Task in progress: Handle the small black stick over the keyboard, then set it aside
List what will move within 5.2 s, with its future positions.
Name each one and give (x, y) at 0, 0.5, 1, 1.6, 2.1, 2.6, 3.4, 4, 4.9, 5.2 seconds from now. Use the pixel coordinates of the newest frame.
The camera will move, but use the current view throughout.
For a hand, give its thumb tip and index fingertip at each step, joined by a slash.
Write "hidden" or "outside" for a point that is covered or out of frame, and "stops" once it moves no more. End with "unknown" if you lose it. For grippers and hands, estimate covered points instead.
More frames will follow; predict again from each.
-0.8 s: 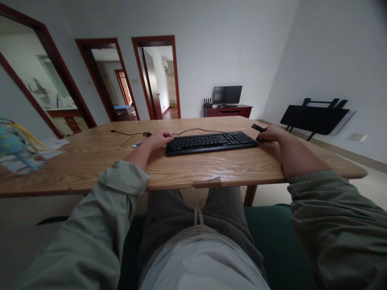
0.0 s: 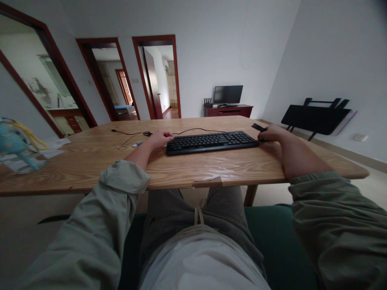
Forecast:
small black stick tool: (259, 128) (262, 127) (263, 127) (267, 125) hidden hidden (192, 127) (194, 128) stops
left hand: (174, 139)/(173, 140) (174, 139)/(173, 140) (174, 139)/(173, 140) (173, 139)/(173, 140) (174, 139)/(173, 140) (174, 138)/(174, 140) (177, 139)/(178, 138) (179, 147)/(178, 146) stops
right hand: (259, 139)/(260, 138) (261, 137)/(264, 136) (261, 137)/(266, 136) (262, 134)/(268, 133) unknown

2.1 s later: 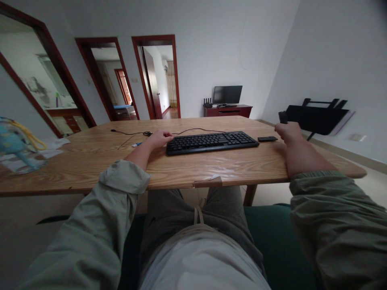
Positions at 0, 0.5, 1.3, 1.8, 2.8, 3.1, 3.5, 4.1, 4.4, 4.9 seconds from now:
left hand: (173, 139)/(173, 140) (174, 139)/(173, 140) (176, 139)/(177, 139) (178, 147)/(178, 146) (177, 147)/(178, 146) (177, 144)/(176, 145) stops

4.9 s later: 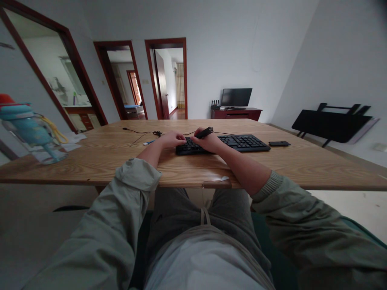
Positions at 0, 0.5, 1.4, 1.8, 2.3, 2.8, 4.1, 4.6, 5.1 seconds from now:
small black stick tool: (204, 133) (204, 133) (206, 132) (204, 133) (204, 133) (204, 132) (204, 136) (198, 130) (196, 126)
left hand: (186, 144)/(185, 145) (187, 144)/(185, 145) (188, 149)/(190, 147) (187, 149)/(188, 150) (188, 149)/(188, 149) (189, 149)/(190, 149) (191, 152)/(191, 147) (192, 151)/(191, 149) (179, 147)/(183, 146)
right hand: (191, 138)/(195, 137) (190, 138)/(194, 139) (192, 136)/(195, 140) (190, 138)/(194, 140) (191, 137)/(195, 139) (191, 138)/(195, 140) (194, 148)/(193, 145) (189, 125)/(191, 128) (186, 128)/(190, 133)

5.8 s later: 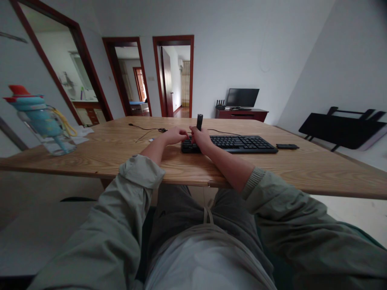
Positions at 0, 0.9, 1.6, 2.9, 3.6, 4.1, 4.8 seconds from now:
small black stick tool: (199, 124) (199, 124) (191, 124) (207, 127) stops
left hand: (186, 139)/(187, 141) (188, 139)/(188, 141) (189, 144)/(190, 142) (189, 147)/(191, 144) stops
right hand: (190, 126)/(192, 132) (190, 127)/(193, 134) (186, 128)/(189, 135) (198, 132)/(203, 138) (200, 132)/(205, 139) (200, 131)/(203, 138) (198, 132)/(201, 138)

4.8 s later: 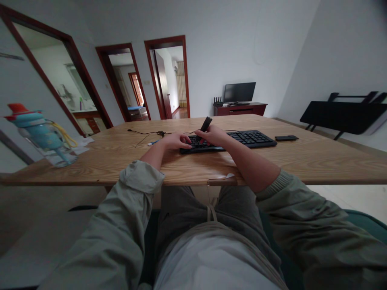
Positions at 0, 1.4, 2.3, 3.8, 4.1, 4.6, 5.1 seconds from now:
right hand: (195, 133)/(199, 138) (195, 139)/(200, 140) (196, 137)/(200, 140) (194, 136)/(199, 139) (194, 141)/(200, 142) (198, 144)/(199, 142) (199, 141)/(197, 139)

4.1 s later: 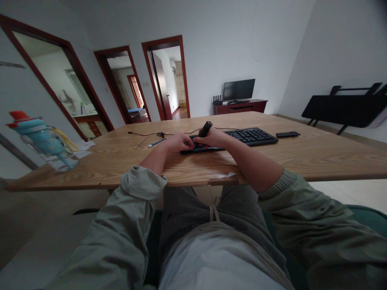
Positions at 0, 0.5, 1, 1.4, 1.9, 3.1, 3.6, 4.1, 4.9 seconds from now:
small black stick tool: (204, 130) (207, 132) (207, 129) (205, 128) (198, 126) (190, 126) (184, 128) (203, 116) (195, 153)
left hand: (190, 149)/(193, 149) (192, 149)/(192, 148) (195, 149)/(196, 145) (195, 149)/(197, 147) (191, 148)/(193, 145) (183, 135)/(186, 136) (183, 136)/(185, 139) (187, 139)/(189, 138) (186, 140)/(188, 139)
right hand: (194, 141)/(200, 142) (197, 144)/(199, 141) (199, 141)/(197, 139) (197, 141)/(197, 140) (191, 135)/(193, 139) (183, 131)/(182, 137) (180, 132)/(179, 137) (195, 123)/(197, 128) (202, 159)/(200, 158)

